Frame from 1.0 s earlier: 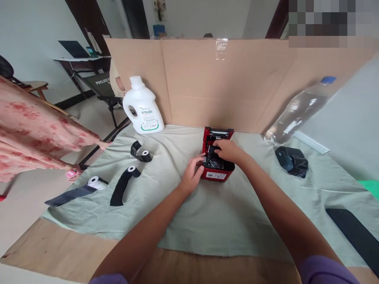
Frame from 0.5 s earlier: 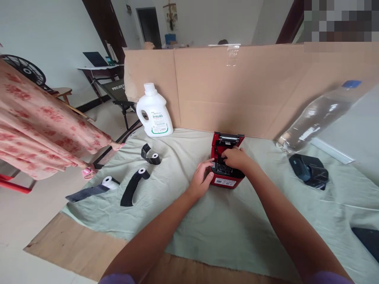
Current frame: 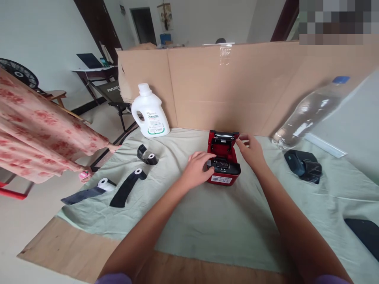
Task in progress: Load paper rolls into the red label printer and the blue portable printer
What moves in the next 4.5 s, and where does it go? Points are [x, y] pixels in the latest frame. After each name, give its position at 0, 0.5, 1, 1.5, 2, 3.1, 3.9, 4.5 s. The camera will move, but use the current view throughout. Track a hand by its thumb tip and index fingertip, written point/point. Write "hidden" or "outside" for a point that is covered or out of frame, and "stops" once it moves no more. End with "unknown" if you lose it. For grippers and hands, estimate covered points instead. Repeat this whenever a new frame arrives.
left hand: [213, 168]/[218, 159] [221, 159]/[221, 163] [217, 152]/[220, 153] [209, 157]/[211, 145] [210, 158]/[211, 144] [211, 158]/[211, 144] [210, 157]/[208, 145] [212, 160]/[210, 145]
right hand: [236, 140]/[235, 141] [239, 153]/[235, 149] [236, 160]/[235, 147] stops

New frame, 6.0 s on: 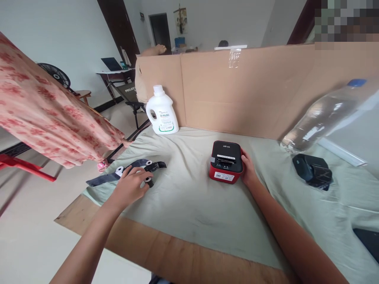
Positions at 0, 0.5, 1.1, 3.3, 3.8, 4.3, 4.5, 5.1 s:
red label printer with black lid: [226, 163] [226, 163] [225, 161] [163, 140] stops
dark blue portable printer: [312, 171] [312, 171] [312, 171] [312, 171] [312, 171] [311, 171] [311, 171] [263, 166]
black paper roll with long tail: [148, 181] [139, 177] stops
small black paper roll: [160, 165] [151, 165] stops
left hand: [146, 183]/[154, 178] [139, 178]/[142, 169] [214, 159]/[216, 152] [153, 137]/[155, 138] [186, 163]/[194, 154] [214, 212]/[219, 194] [214, 211]/[220, 195] unknown
right hand: [241, 155]/[238, 148] [241, 155]/[238, 148] [228, 177]/[235, 157] [163, 149]/[174, 132] [208, 158]/[208, 153] [309, 160]/[333, 157] [297, 163]/[329, 161] [253, 161]/[272, 150]

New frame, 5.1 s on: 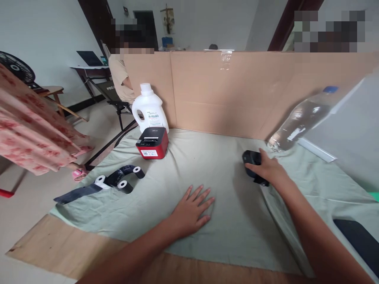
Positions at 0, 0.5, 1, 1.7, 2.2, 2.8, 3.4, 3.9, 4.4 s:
dark blue portable printer: [255, 166] [211, 168] [210, 170] [212, 168] [212, 168] [212, 167] [212, 169] [213, 171] [214, 172]
right hand: [246, 162]/[262, 150] [202, 166]/[219, 151] [204, 164]/[222, 152] [224, 162]/[221, 158] [223, 162]/[221, 158] [223, 162]/[221, 157] [223, 162]/[221, 157] [222, 165]/[220, 159] [222, 167]/[218, 158]

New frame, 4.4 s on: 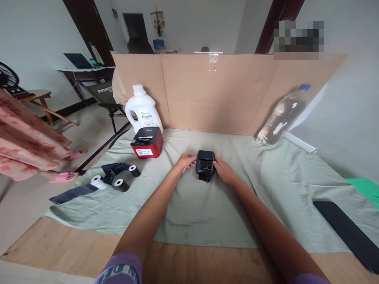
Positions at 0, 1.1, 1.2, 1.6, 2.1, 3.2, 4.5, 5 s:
glossy black paper roll: hidden [207, 158] [207, 157] [209, 147] [195, 153] [186, 160] [144, 161] [145, 162]
left hand: [197, 159]/[196, 160] [194, 164]/[198, 157] [194, 164]/[198, 157] [188, 157]/[193, 153] [195, 156]/[199, 148] [186, 168]/[189, 157] [191, 200]/[196, 195] [191, 208]/[193, 200]
right hand: [214, 161]/[211, 154] [207, 160]/[205, 157] [207, 160]/[205, 157] [211, 141]/[209, 147] [199, 147]/[197, 151] [190, 157]/[185, 151] [130, 166]/[138, 158] [116, 183]/[118, 181]

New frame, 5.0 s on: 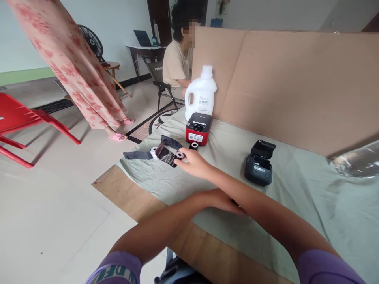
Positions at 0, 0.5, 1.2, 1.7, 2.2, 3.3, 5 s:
dark blue portable printer: [259, 167] [259, 167] [259, 167] [265, 170] [261, 172] [261, 172] outside
black paper roll with long tail: [180, 157] [267, 164] [259, 165] [261, 167] hidden hidden hidden
left hand: [248, 217]/[250, 208] [255, 205]/[249, 206] [260, 190]/[251, 173] [256, 194]/[260, 196] [255, 197]/[260, 199] [250, 165]/[248, 161] [358, 192]/[350, 181]
right hand: [176, 161]/[177, 159] [271, 169]/[266, 163] [265, 162]/[260, 161] [272, 157]/[270, 151] [265, 165]/[262, 157] [278, 171]/[267, 165] outside

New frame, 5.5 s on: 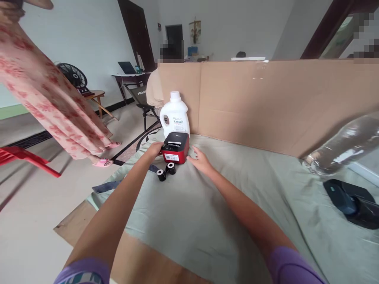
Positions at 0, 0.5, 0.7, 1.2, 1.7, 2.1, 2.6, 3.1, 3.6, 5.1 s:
red label printer with black lid: [176, 148] [182, 146] [203, 146] [241, 177] [241, 177] [242, 178] [241, 179] [243, 180] [242, 181] [243, 177]
left hand: [164, 140]/[165, 142] [171, 142]/[175, 141] [189, 144]/[192, 139] [230, 179]/[227, 164] [230, 181]/[227, 165] [227, 181]/[230, 173] [226, 176]/[229, 176] [225, 180]/[232, 174] [225, 180]/[232, 174] [222, 176]/[232, 172]

